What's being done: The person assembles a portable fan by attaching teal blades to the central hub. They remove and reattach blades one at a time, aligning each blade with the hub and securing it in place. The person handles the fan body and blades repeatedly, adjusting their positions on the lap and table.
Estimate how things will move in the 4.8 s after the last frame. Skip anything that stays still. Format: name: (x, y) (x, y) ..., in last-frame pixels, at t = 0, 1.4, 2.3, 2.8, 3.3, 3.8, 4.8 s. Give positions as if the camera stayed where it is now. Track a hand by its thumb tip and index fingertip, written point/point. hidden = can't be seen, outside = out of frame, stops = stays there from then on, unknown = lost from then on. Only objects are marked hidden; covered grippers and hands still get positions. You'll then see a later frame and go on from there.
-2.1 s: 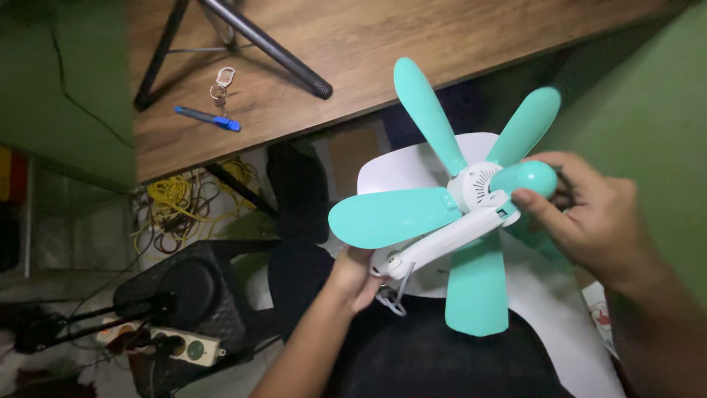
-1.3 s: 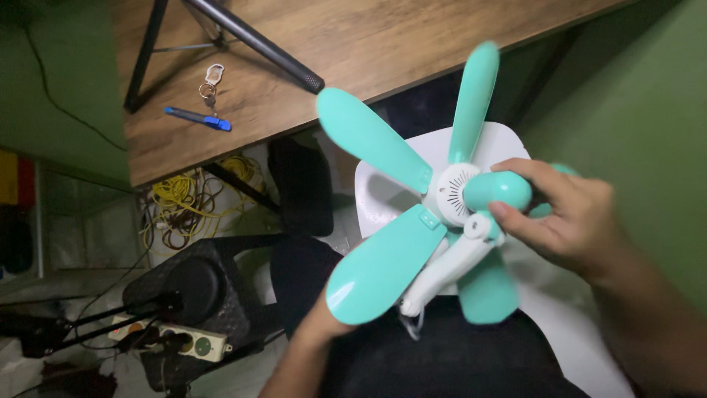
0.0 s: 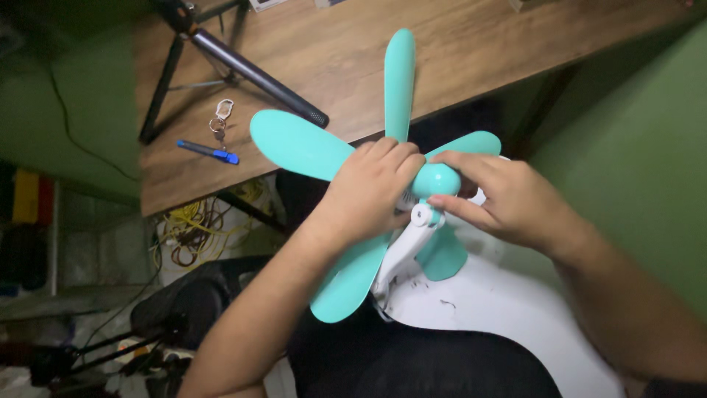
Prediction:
white and teal clip fan body: (420, 212) (411, 236) (414, 247) (417, 254) (410, 261) (412, 261) (392, 241)
teal fan blade: (399, 86) (462, 76) (521, 46) (471, 63) (461, 38) (452, 62) (444, 66)
teal fan blade: (468, 147) (498, 191) (505, 192) (503, 204) (506, 205) (507, 206) (506, 178)
teal fan blade with broken tip: (441, 254) (436, 274) (438, 283) (437, 294) (426, 299) (425, 301) (428, 282)
teal fan blade: (348, 281) (312, 246) (312, 255) (309, 261) (297, 268) stops
teal fan blade with round sticker: (300, 145) (313, 141) (308, 158) (313, 160) (303, 166) (305, 165) (289, 157)
left hand: (412, 213)/(426, 158) (435, 222)/(440, 213) (438, 233)/(441, 227) (435, 240)/(442, 232) (425, 245)/(432, 239) (424, 245)/(431, 237) (420, 223)/(418, 198)
right hand: (434, 205)/(436, 163) (448, 110)/(452, 81) (513, 47)/(530, 19) (474, 86)/(497, 41) (490, 31)/(478, 28) (480, 64)/(468, 58) (442, 208)/(416, 166)

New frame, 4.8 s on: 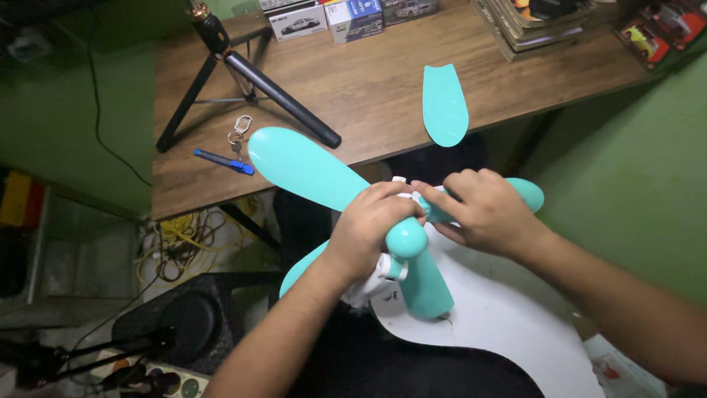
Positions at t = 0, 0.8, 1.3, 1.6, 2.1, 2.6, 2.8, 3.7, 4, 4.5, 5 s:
white and teal clip fan body: (393, 249) (387, 251) (385, 257) (384, 263) (390, 270) (362, 248) (370, 248) (407, 252) stops
teal fan blade: (492, 199) (473, 229) (472, 233) (476, 233) (484, 234) (461, 208) (484, 179) (437, 96) (451, 112) (438, 105) (433, 89)
teal fan blade with broken tip: (425, 286) (410, 298) (408, 304) (408, 306) (417, 314) (415, 278) (441, 277) (484, 260) (486, 266) (484, 262) (482, 258)
teal fan blade: (303, 271) (295, 275) (288, 281) (284, 281) (282, 286) (301, 295) (340, 315) (391, 333) (395, 338) (396, 334) (396, 331)
teal fan blade with round sticker: (306, 168) (317, 172) (313, 175) (306, 172) (303, 169) (268, 180) (284, 197) (329, 244) (336, 250) stops
left hand: (419, 233)/(418, 210) (402, 252)/(413, 224) (397, 262)/(411, 232) (400, 261)/(411, 233) (404, 265)/(416, 238) (397, 225)/(381, 208) (403, 219)/(382, 205) (417, 212)/(380, 199) (422, 219)/(388, 206) (417, 215)/(385, 202) (415, 215)/(383, 202)
right hand: (435, 225)/(414, 185) (429, 250)/(407, 205) (427, 255)/(405, 210) (430, 256)/(400, 207) (436, 255)/(409, 209) (457, 218)/(449, 164) (488, 179)/(479, 143) (427, 83)/(413, 62) (427, 79)/(414, 62) (422, 90)/(427, 66) (435, 137)/(427, 104)

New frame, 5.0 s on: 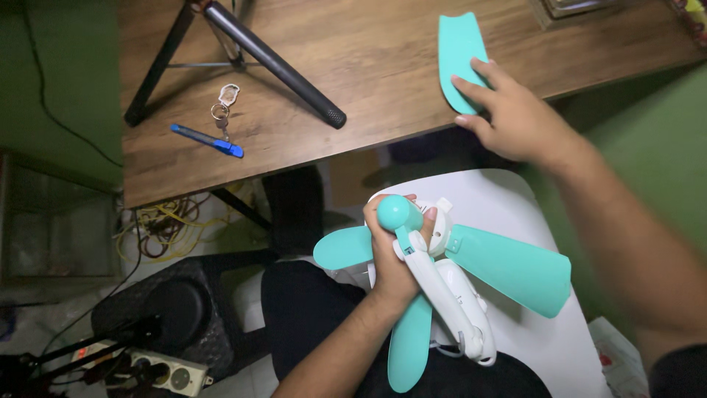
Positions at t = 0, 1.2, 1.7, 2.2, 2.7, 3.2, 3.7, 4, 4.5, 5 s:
white and teal clip fan body: (429, 260) (445, 252) (453, 261) (460, 255) (459, 259) (451, 254) (464, 255) (468, 255) stops
teal fan blade: (463, 63) (449, 55) stops
teal fan blade with broken tip: (511, 270) (499, 237) (487, 233) (483, 244) (476, 244) (501, 226) (546, 126) (506, 23) (455, 47) (458, 42)
teal fan blade: (410, 345) (439, 322) (443, 323) (451, 320) (443, 322) (430, 315) (447, 322) (448, 322) (455, 321) (454, 319)
teal fan blade with round sticker: (344, 248) (338, 268) (352, 283) (374, 265) (379, 260) (372, 255) (385, 257) (388, 260) stops
left hand: (435, 215)/(398, 197) (444, 236)/(409, 178) (420, 273)/(448, 231) (460, 236)/(443, 223) (448, 231)/(441, 221) (437, 228)/(432, 215) (449, 232)/(442, 219) (444, 240)/(445, 219) (449, 234)/(449, 220) (444, 230)/(447, 218)
right hand: (460, 122)/(453, 81) (507, 211)/(497, 198) (483, 246)/(477, 204) (459, 256)/(462, 230) (460, 263)/(452, 226) (481, 242)/(459, 198) (538, 117)/(547, 78) (506, 25)/outside (439, 29)/(443, 11) (455, 22)/(459, 2)

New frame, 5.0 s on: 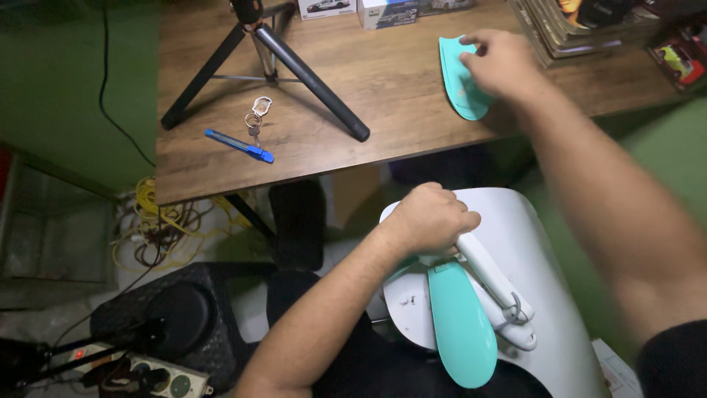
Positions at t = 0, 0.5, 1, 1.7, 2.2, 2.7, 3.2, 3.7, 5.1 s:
white and teal clip fan body: (477, 262) (474, 234) (469, 218) (454, 216) (457, 220) (461, 218) (464, 219) (465, 220) (469, 221)
teal fan blade: (461, 325) (473, 307) (496, 288) (506, 277) (510, 278) (517, 279) (526, 280) (535, 276) (539, 280)
teal fan blade with round sticker: (402, 266) (399, 268) (386, 302) (394, 305) (399, 310) (402, 311) (405, 314) stops
left hand: (451, 241)/(455, 230) (453, 226)/(452, 209) (447, 216)/(448, 187) (433, 216)/(421, 187) (437, 215)/(422, 190) (438, 214)/(426, 190) (444, 216)/(431, 192) stops
right hand: (463, 58)/(466, 42) (498, 231)/(488, 197) (494, 231)/(493, 199) (514, 238)/(501, 214) (502, 333)/(520, 255) (472, 282)/(514, 256) (478, 284)/(519, 258) (484, 285)/(525, 255) (486, 309)/(530, 260)

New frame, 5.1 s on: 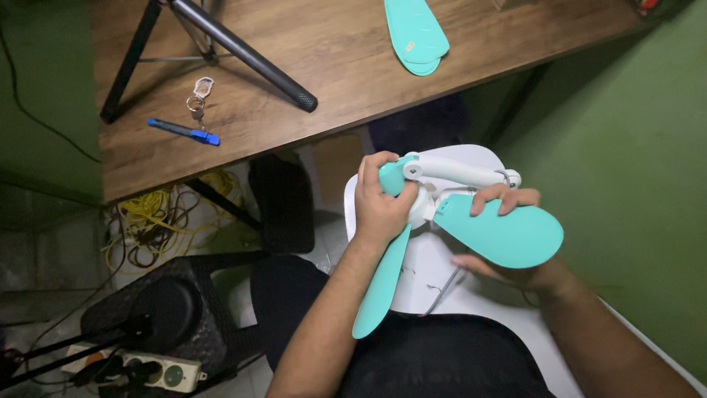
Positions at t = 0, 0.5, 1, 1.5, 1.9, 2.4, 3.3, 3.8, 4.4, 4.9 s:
white and teal clip fan body: (433, 182) (435, 185) (442, 189) (441, 187) (442, 184) (442, 182) (444, 204) (447, 211) stops
teal fan blade: (500, 230) (497, 242) (571, 52) outside (423, 4) outside (418, 27) stops
teal fan blade with round sticker: (381, 284) (382, 282) (381, 283) (380, 283) (381, 282) (384, 280) (362, 296) (377, 321) stops
left hand: (412, 181)/(396, 159) (416, 180)/(399, 156) (417, 179)/(400, 153) (417, 179)/(397, 154) (418, 179)/(400, 153) (419, 178)/(400, 152) (423, 195)/(398, 155) (422, 202)/(403, 176) stops
right hand: (455, 267)/(491, 212) (500, 256)/(517, 224) (559, 77)/(561, 47) (428, 6)/outside (394, 16)/outside (388, 6)/outside (405, 283)/(381, 266) (406, 291)/(384, 289) (406, 296)/(384, 292) (407, 297)/(383, 294)

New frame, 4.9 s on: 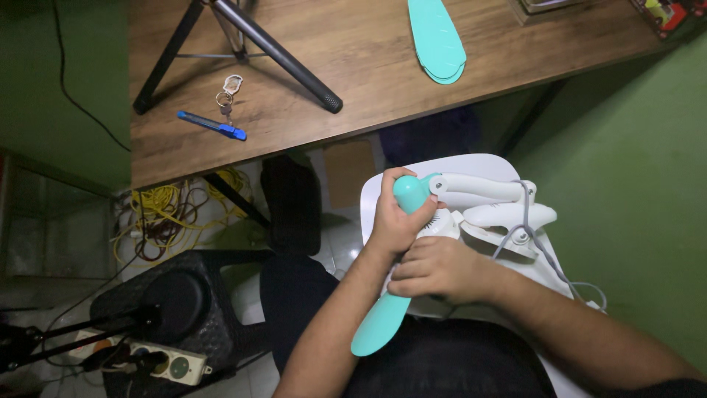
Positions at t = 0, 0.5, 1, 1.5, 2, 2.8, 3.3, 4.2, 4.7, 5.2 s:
white and teal clip fan body: (461, 210) (467, 213) (459, 209) (460, 207) (462, 207) (457, 207) (451, 210) (434, 214) (429, 214) (423, 205)
teal fan blade with round sticker: (384, 318) (375, 355) (392, 217) (489, 26) (453, 16) (437, 31) stops
left hand: (433, 200)/(416, 178) (442, 201)/(422, 179) (442, 203)/(418, 173) (442, 196)/(420, 170) (445, 199)/(424, 176) (443, 199)/(422, 175) (427, 197)/(409, 176) (433, 249)/(407, 172) (439, 213)/(411, 168) (422, 169)/(388, 143)
right hand: (417, 293)/(393, 288) (404, 318)/(383, 318) (465, 228)/(434, 196) outside outside outside (465, 194)/(439, 171) (460, 203)/(435, 197) (459, 269)/(440, 193) (454, 274)/(436, 201)

